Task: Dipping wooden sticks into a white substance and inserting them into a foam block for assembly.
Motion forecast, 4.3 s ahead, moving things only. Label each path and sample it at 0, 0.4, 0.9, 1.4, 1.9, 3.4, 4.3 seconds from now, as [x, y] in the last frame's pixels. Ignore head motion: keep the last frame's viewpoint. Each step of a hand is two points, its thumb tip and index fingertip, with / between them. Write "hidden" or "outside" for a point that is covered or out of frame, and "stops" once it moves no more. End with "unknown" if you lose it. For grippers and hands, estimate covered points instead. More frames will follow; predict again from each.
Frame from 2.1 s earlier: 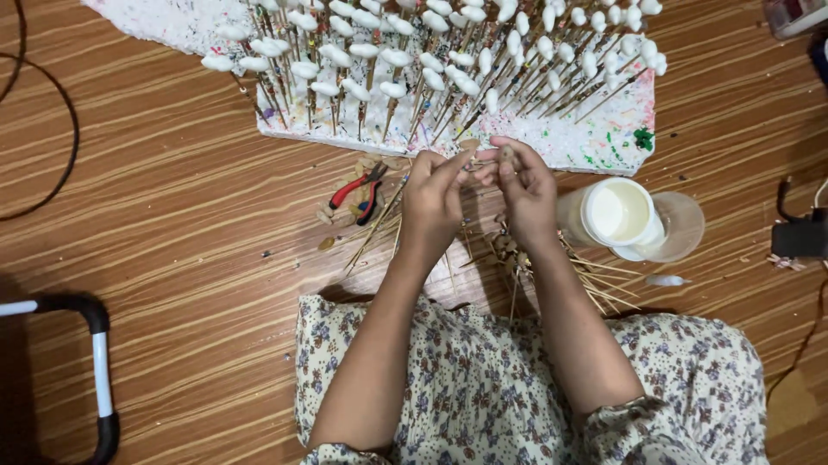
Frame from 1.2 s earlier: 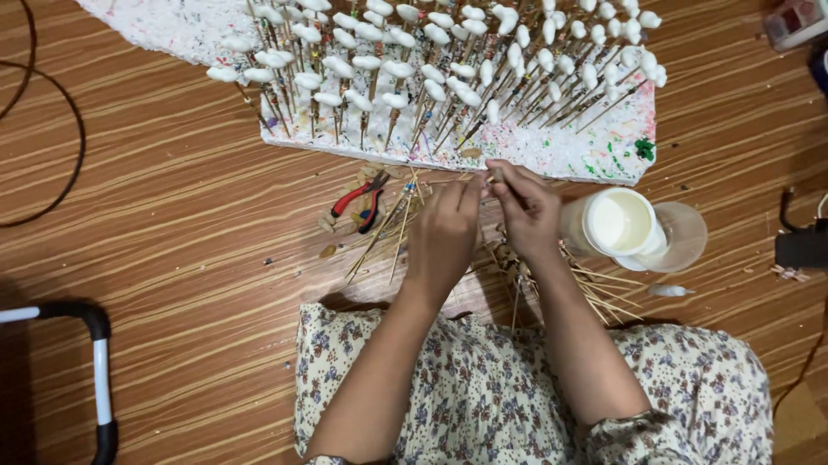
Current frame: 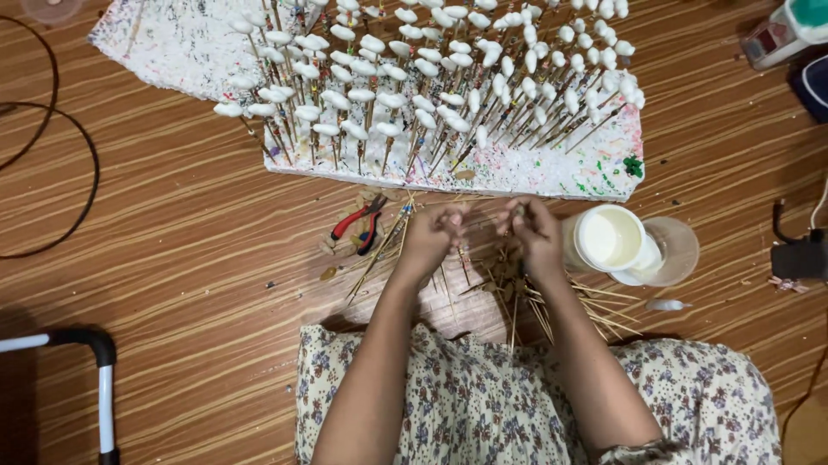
beaded wooden stick: [457, 235] [470, 236] [492, 250] [482, 266] [496, 254] [485, 259] [479, 255]
left hand: [457, 217]/[465, 212] [466, 211]/[459, 201] [465, 235]/[469, 229] [458, 235]/[458, 237] [479, 236]/[485, 221] [473, 232]/[474, 237] [465, 226]/[473, 224]
right hand: [517, 212]/[509, 202] [484, 241]/[483, 266] [496, 254]/[513, 281] [486, 275]/[500, 302] [506, 272]/[515, 294] [496, 276]/[503, 297] [487, 266]/[494, 289]

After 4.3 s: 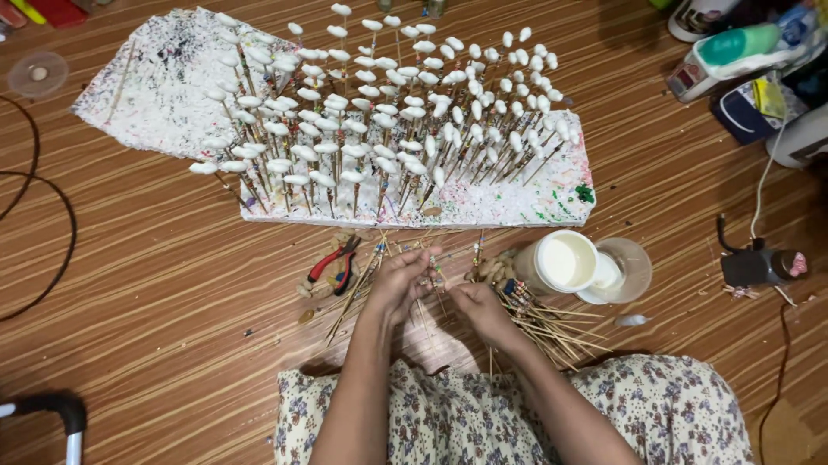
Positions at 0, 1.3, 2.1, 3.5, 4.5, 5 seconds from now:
beaded wooden stick: [442, 279] [441, 286] [463, 302] [455, 286] [460, 274] [456, 276]
left hand: [426, 252]/[435, 251] [425, 265]/[423, 261] [356, 236]/[359, 232] [443, 252]/[442, 258] [404, 250]/[407, 246] [444, 253]/[451, 252]
right hand: [452, 289]/[460, 310] [450, 302]/[460, 326] [469, 319]/[462, 326] [467, 296]/[472, 311] stops

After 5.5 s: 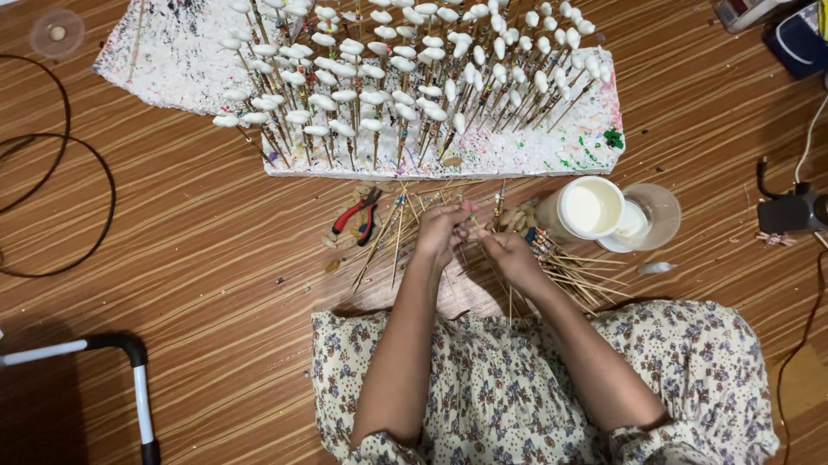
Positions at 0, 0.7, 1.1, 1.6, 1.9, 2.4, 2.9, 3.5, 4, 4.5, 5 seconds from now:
beaded wooden stick: [476, 227] [477, 229] [477, 222] [465, 238] [464, 240] [468, 234] [467, 236] [474, 232] [492, 247] [486, 224] [482, 221]
left hand: [468, 199]/[473, 207] [464, 199]/[471, 201] [464, 199]/[476, 204] [451, 200]/[461, 209] [447, 200]/[458, 212] [450, 198]/[465, 208] [449, 198]/[459, 203] [460, 204]/[470, 212] [410, 203]/[413, 201] [464, 211]/[469, 212] [464, 207]/[462, 206]
right hand: [485, 238]/[498, 261] [483, 240]/[495, 261] [485, 229]/[498, 251] [472, 247]/[476, 264] [474, 246]/[485, 268] [473, 249]/[484, 271] [476, 252]/[482, 271] [481, 253]/[494, 268] [492, 260]/[501, 289] [496, 231]/[518, 257] [493, 231]/[511, 259]

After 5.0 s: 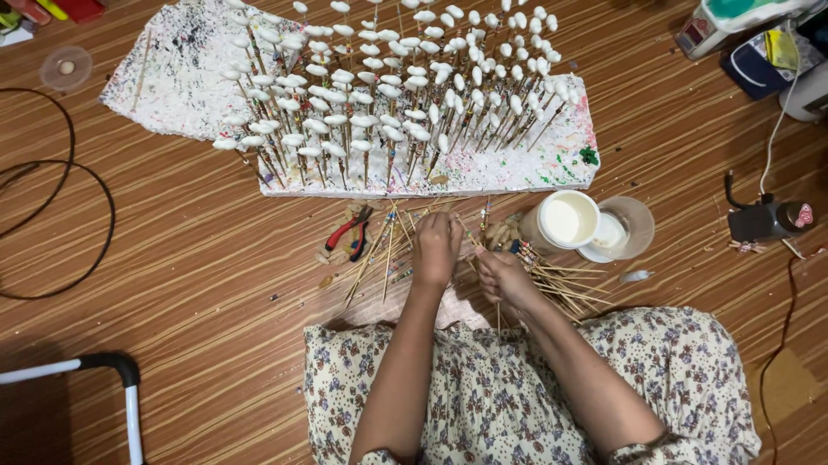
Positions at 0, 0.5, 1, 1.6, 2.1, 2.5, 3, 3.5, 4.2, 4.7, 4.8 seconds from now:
beaded wooden stick: [471, 238] [490, 270] [462, 227] [482, 215] [485, 215] [484, 217] [479, 231] [482, 209] [510, 215] hidden hidden
tan cocoon: hidden hidden hidden [497, 201] [500, 200] [499, 202] [490, 213] [506, 188] [521, 169] hidden hidden
left hand: [453, 224]/[452, 224] [411, 225]/[415, 224] [449, 209]/[455, 206] [471, 205]/[474, 222] [486, 224]/[481, 215] [482, 226]/[481, 220] [479, 223]/[492, 238] [477, 223]/[474, 213] [427, 226]/[426, 218] [368, 218]/[370, 220] [372, 220]/[374, 221]
right hand: [481, 246]/[498, 272] [494, 275]/[511, 306] [480, 240]/[468, 238] [501, 203]/[491, 194] [500, 203]/[492, 191] [497, 204]/[494, 192] [489, 214]/[485, 206] [504, 197]/[505, 186] [530, 173]/[512, 165] [516, 248]/[508, 241] [510, 246]/[505, 238]

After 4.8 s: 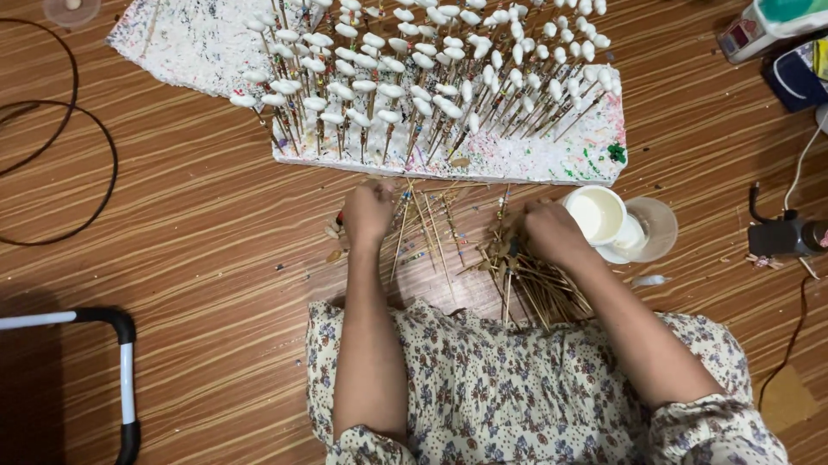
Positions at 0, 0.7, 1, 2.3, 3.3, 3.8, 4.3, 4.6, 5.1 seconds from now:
tan cocoon: hidden hidden hidden [506, 187] [529, 168] [518, 181] [520, 187] [507, 193] [504, 197]
thin wooden stick: hidden hidden hidden [422, 248] [498, 193] [490, 211] hidden hidden hidden
left hand: [390, 194]/[391, 195] [379, 212]/[377, 216] [372, 205]/[375, 209] [432, 220]/[430, 221] [495, 204]/[492, 198] [492, 215]/[494, 223] [426, 204]/[426, 207] [428, 211]/[429, 209] [428, 211]/[433, 212]
right hand: [530, 235]/[525, 227] [422, 203]/[418, 201] [401, 195]/[395, 191] [472, 186]/[482, 180] [530, 172]/[530, 156] [507, 187]/[511, 173] [499, 186]/[502, 172] [488, 193]/[491, 184] [485, 198]/[486, 187]

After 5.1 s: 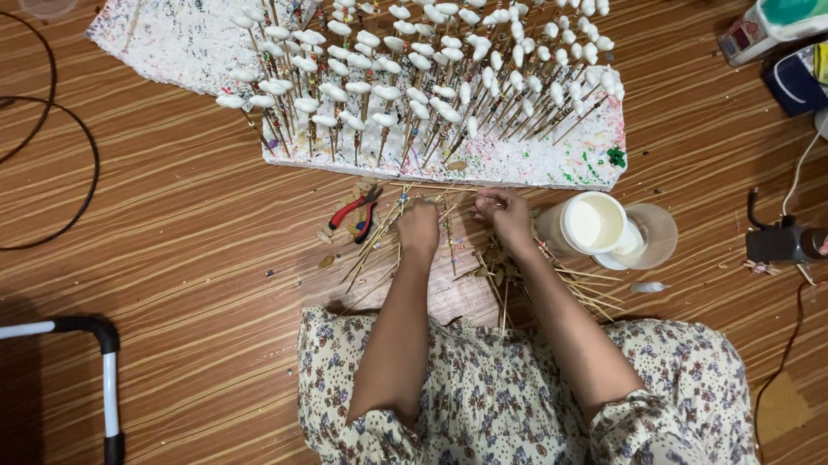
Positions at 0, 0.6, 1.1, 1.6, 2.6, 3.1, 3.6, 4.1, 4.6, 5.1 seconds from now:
tan cocoon: [498, 203] [501, 180] [512, 179] [499, 194] [513, 192] [502, 198] [524, 204] hidden hidden hidden
beaded wooden stick: [411, 253] [474, 192] [484, 193] [475, 210] [465, 208] [481, 222] [502, 239] hidden hidden hidden
left hand: [421, 215]/[426, 216] [467, 201]/[464, 196] [477, 204]/[474, 193] [476, 218]/[485, 229] [465, 211]/[467, 206] [477, 226]/[479, 212] [446, 210]/[447, 207] [398, 215]/[399, 221] [382, 229]/[381, 228] [374, 221]/[374, 215]
right hand: [479, 203]/[480, 192] [500, 183]/[502, 166] [508, 185]/[511, 165] [490, 203]/[496, 187] [501, 190]/[501, 166] [495, 205]/[493, 191] [520, 210]/[516, 203] [533, 257]/[515, 245] [463, 221]/[457, 217] [420, 218]/[413, 210]

